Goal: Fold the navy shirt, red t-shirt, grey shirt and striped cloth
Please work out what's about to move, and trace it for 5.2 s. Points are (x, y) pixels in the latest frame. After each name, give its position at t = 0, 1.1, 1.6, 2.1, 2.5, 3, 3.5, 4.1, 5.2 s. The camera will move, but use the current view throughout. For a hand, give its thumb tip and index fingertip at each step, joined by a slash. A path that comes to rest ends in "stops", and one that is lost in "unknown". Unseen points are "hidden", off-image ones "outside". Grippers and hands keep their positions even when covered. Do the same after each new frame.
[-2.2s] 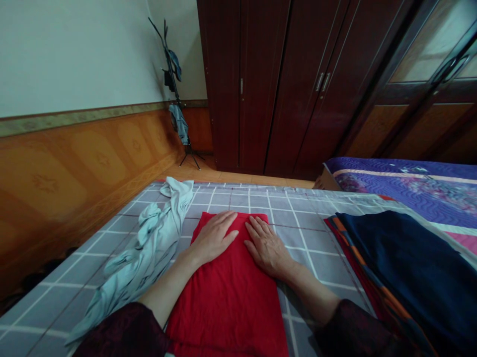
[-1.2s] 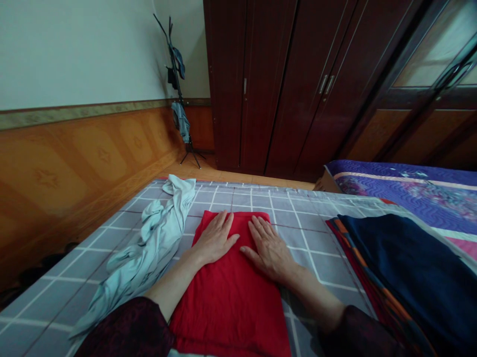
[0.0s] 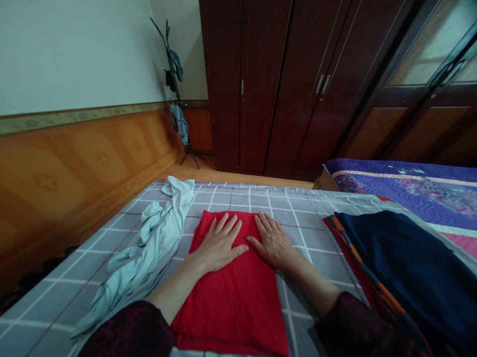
left hand: (246, 245)/(240, 221) (234, 236)/(226, 216) (248, 250)/(244, 225) (247, 252)/(239, 224) (244, 248)/(236, 220) (244, 256)/(236, 226) (251, 273)/(246, 239) (230, 251)/(230, 229) (227, 249)/(228, 228)
right hand: (248, 237)/(255, 217) (241, 246)/(246, 223) (245, 243)/(244, 224) (244, 243)/(244, 224) (244, 243)/(243, 224) (244, 243)/(244, 224) (245, 243)/(244, 225) (240, 247)/(242, 226) (222, 281)/(230, 239)

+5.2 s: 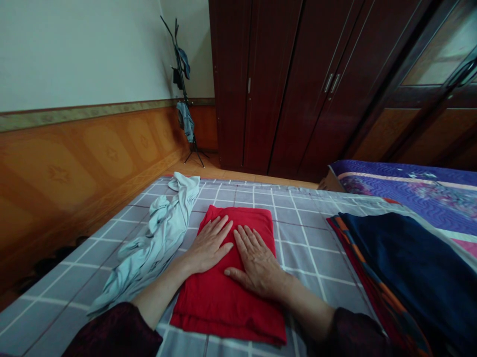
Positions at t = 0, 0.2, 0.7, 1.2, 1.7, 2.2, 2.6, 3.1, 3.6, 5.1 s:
right hand: (225, 273)/(234, 234) (237, 250)/(246, 224) (243, 244)/(247, 223) (243, 245)/(245, 225) (242, 247)/(242, 227) (241, 247)/(242, 227) (241, 247)/(242, 227) (244, 247)/(242, 227) (222, 288)/(226, 245) outside/(290, 335)

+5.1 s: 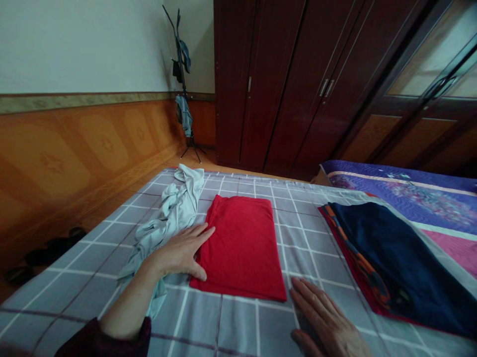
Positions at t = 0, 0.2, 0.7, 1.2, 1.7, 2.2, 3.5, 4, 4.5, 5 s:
red t-shirt: (240, 244) (240, 244) (240, 242) (284, 298) (296, 292) (452, 284) (383, 247) stops
light grey shirt: (168, 216) (168, 216) (168, 216) (168, 216) (168, 216) (168, 216) (168, 216) (169, 226) (234, 263) (248, 265)
left hand: (203, 275)/(213, 227) (213, 241)/(212, 218) (213, 229)/(209, 212) (246, 233)/(243, 216) (272, 237)/(264, 236) (389, 196)/(356, 189) (235, 208)/(233, 187) (178, 203)/(181, 205) (281, 307)/(281, 305) (225, 227)/(223, 234)
right hand: (300, 331)/(289, 290) (296, 299)/(289, 274) (284, 278)/(276, 259) (359, 335)/(342, 308) outside/(353, 325) outside unknown

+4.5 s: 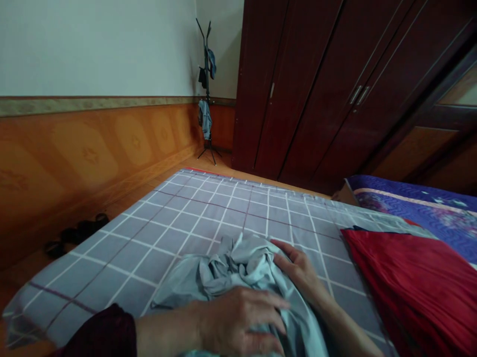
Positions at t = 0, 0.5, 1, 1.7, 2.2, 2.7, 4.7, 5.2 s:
light grey shirt: (238, 283) (251, 290) (241, 276) (252, 298) (249, 297) (234, 286) (299, 125) (256, 259)
left hand: (287, 349)/(289, 345) (232, 239)/(230, 245) (205, 207)/(202, 209) (240, 290)/(229, 289) (233, 316)/(231, 309) (226, 240)/(223, 232) (159, 19)/(153, 42) (155, 281)/(149, 294)
right hand: (271, 252)/(267, 243) (318, 236)/(318, 230) (318, 243)/(321, 229) (293, 253)/(285, 225) (290, 249)/(290, 252) (301, 239)/(304, 248) unknown

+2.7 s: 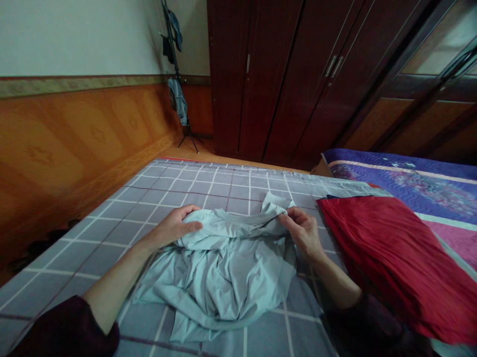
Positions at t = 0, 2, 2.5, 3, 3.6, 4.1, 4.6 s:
light grey shirt: (225, 266) (273, 97) (246, 237) (241, 240) (241, 240) (238, 236) (244, 233)

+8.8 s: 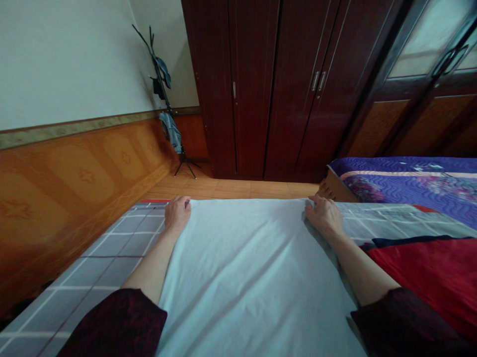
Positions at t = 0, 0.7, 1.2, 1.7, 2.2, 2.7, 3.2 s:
light grey shirt: (253, 291) (246, 292) (248, 293) (243, 313) stops
left hand: (189, 202)/(191, 198) (192, 207)/(182, 206) (190, 205)/(186, 206) (168, 283)/(164, 259) (148, 317)/(136, 332) (142, 322)/(140, 317) outside/(150, 314)
right hand: (309, 205)/(309, 198) (292, 205)/(295, 203) (288, 209)/(292, 204) (288, 208)/(294, 206) (272, 229)/(279, 216) (327, 350)/(325, 297) outside

